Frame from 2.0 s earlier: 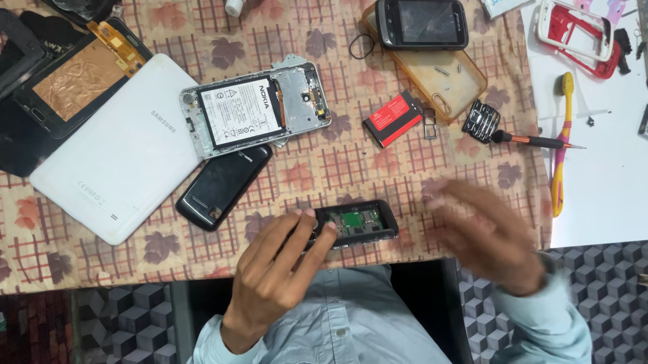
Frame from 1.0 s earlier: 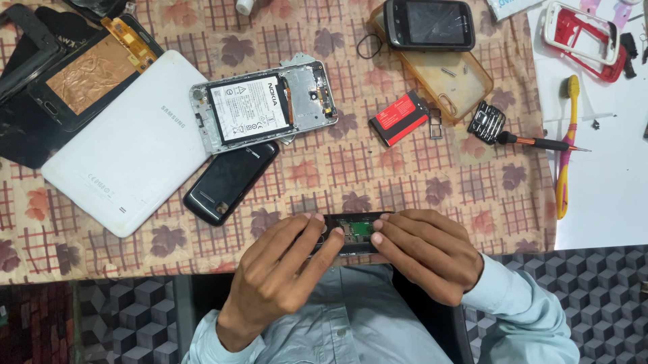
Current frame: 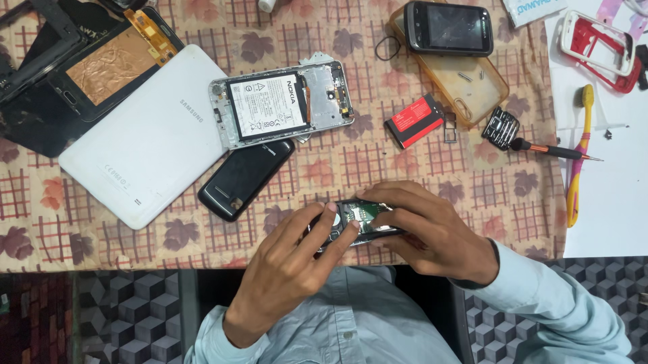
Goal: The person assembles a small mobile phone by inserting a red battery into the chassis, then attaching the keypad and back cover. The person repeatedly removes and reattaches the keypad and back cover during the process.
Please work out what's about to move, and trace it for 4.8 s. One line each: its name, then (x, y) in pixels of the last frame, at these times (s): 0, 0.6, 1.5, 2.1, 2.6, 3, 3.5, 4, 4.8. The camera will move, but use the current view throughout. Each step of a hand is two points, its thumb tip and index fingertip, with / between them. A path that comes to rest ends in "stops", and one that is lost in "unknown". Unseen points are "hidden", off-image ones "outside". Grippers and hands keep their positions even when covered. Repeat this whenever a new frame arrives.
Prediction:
small black phone with exposed green circuit board: (364, 219) (361, 219) (350, 224) (356, 223) (362, 216) (363, 216) (362, 215) (360, 221) (357, 221)
left hand: (334, 243)/(352, 221) (344, 252)/(328, 210) (329, 258)/(313, 215) (353, 251)/(347, 211) (349, 249)/(342, 207) (347, 247)/(342, 203) (346, 246)/(337, 202) (347, 254)/(340, 209) (344, 253)/(337, 211)
right hand: (377, 245)/(376, 222) (374, 243)/(363, 199) (374, 248)/(356, 210) (371, 249)/(358, 205) (388, 239)/(385, 195) (405, 252)/(383, 193) (433, 144)/(407, 113) (402, 174)/(383, 138) (332, 127)/(281, 61)

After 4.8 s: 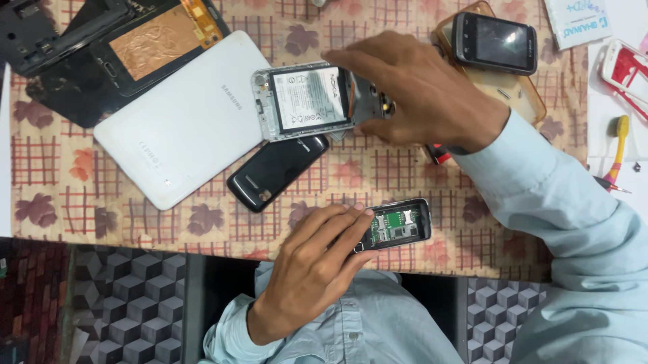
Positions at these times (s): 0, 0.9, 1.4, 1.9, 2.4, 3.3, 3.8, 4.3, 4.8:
red and black battery: (440, 153) (456, 134) (465, 148) (475, 204) (457, 210) (489, 204) (491, 199) (483, 197) (477, 195)
right hand: (367, 127)/(331, 53) (451, 180)/(434, 146) (458, 166)/(439, 128) (488, 189)/(490, 172) (465, 232)/(463, 183) (493, 217)/(510, 208) (511, 203)/(520, 183) (504, 197)/(488, 159) (500, 199)/(495, 166)

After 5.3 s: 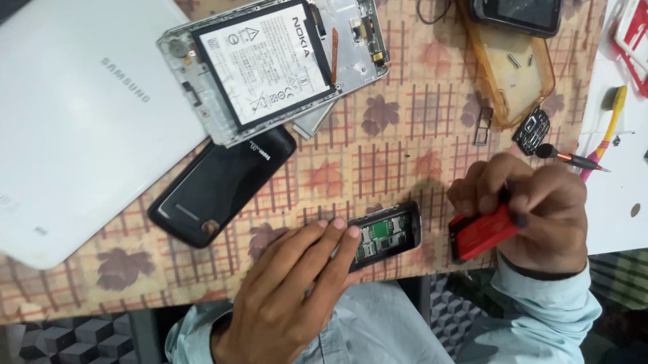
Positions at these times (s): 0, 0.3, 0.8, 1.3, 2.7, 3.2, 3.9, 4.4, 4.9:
red and black battery: (486, 232) (483, 218) (479, 224) (474, 244) (402, 216) (383, 214) (394, 203) (389, 239) (385, 239)
left hand: (351, 269)/(356, 234) (360, 277)/(361, 236) (354, 273)/(343, 235) (349, 276)/(326, 229) (353, 259)/(357, 220) (366, 268)/(343, 207) (363, 270)/(349, 205) (364, 270)/(349, 206) (361, 275)/(350, 207)
right hand: (512, 213)/(517, 213) (520, 198)/(524, 200) (511, 219)/(514, 215) (500, 241)/(507, 233) (423, 234)/(386, 246) (393, 192)/(371, 181) (404, 178)/(377, 173) (402, 231)/(374, 237) (381, 281)/(359, 238)

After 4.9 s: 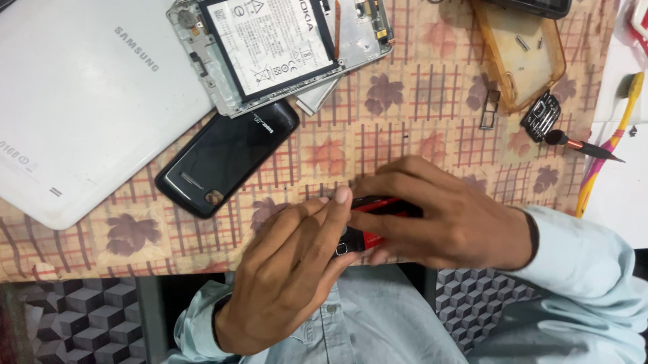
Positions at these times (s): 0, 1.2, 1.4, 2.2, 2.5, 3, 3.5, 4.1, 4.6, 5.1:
small black phone with exposed green circuit board: (364, 224) (363, 224) (365, 222) (361, 215) (359, 200) (351, 199) (347, 200) (351, 210) (358, 209) (357, 202)
red and black battery: (379, 222) (379, 226) (379, 224) (375, 219) (372, 199) (367, 197) (367, 195) (372, 202) (457, 135) (453, 103)
left hand: (352, 258)/(342, 187) (355, 261)/(345, 210) (354, 258)/(346, 208) (342, 248)/(336, 204) (332, 234)/(333, 185) (330, 236)/(329, 185) (330, 236)/(322, 177) (328, 243)/(323, 192) (328, 247)/(323, 193) (328, 236)/(332, 195)
right hand: (373, 265)/(351, 220) (369, 248)/(355, 217) (372, 239)/(361, 213) (366, 226)/(360, 201) (379, 222)/(370, 186) (382, 216)/(343, 199) (366, 215)/(345, 192) (377, 218)/(360, 209) (445, 159)/(460, 135) (401, 232)/(413, 185)

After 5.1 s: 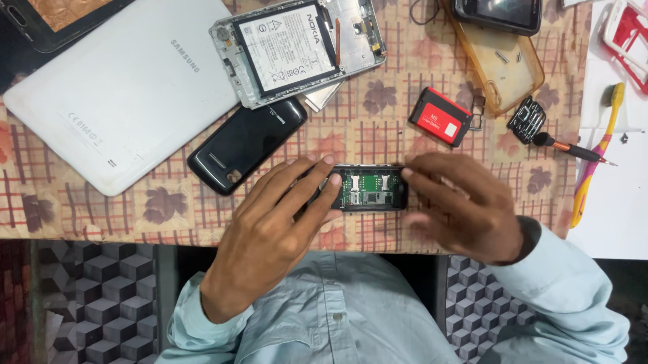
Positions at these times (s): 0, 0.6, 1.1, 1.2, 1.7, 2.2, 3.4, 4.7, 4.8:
small black phone with exposed green circuit board: (356, 188) (357, 184) (360, 185) (360, 182) (365, 173) (361, 164) (349, 225) (395, 273) (401, 291)
left hand: (332, 218)/(335, 179) (329, 213)/(336, 174) (333, 209)/(334, 173) (330, 203)/(335, 169) (338, 191)/(347, 161) (335, 176)/(346, 154) (352, 241)/(343, 215) (378, 294)/(394, 291) (365, 261)/(385, 258)
right hand: (396, 219)/(403, 172) (385, 211)/(397, 174) (396, 187)/(385, 174) (396, 183)/(386, 167) (389, 171)/(391, 159) (361, 176)/(368, 146) (351, 249)/(360, 199) (432, 266)/(425, 282) (421, 303)/(429, 291)

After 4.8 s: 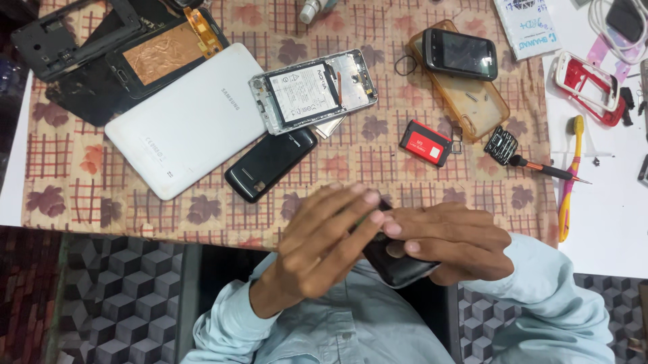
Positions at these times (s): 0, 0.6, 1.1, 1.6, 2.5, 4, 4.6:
small black phone with exposed green circuit board: (390, 246) (360, 222) (377, 239) (378, 230) (388, 209) (382, 197) (386, 204)
left hand: (363, 226)/(374, 212) (366, 236)/(379, 217) (347, 238)/(348, 229) (356, 246)/(363, 235) (364, 237)/(371, 228) (391, 239)/(401, 220) (358, 225)/(371, 183)
right hand: (409, 266)/(409, 243) (394, 238)/(401, 223) (411, 256)/(424, 231) (394, 222)/(400, 216) (385, 248)/(385, 241) (407, 243)/(412, 212) (432, 209)/(438, 165)

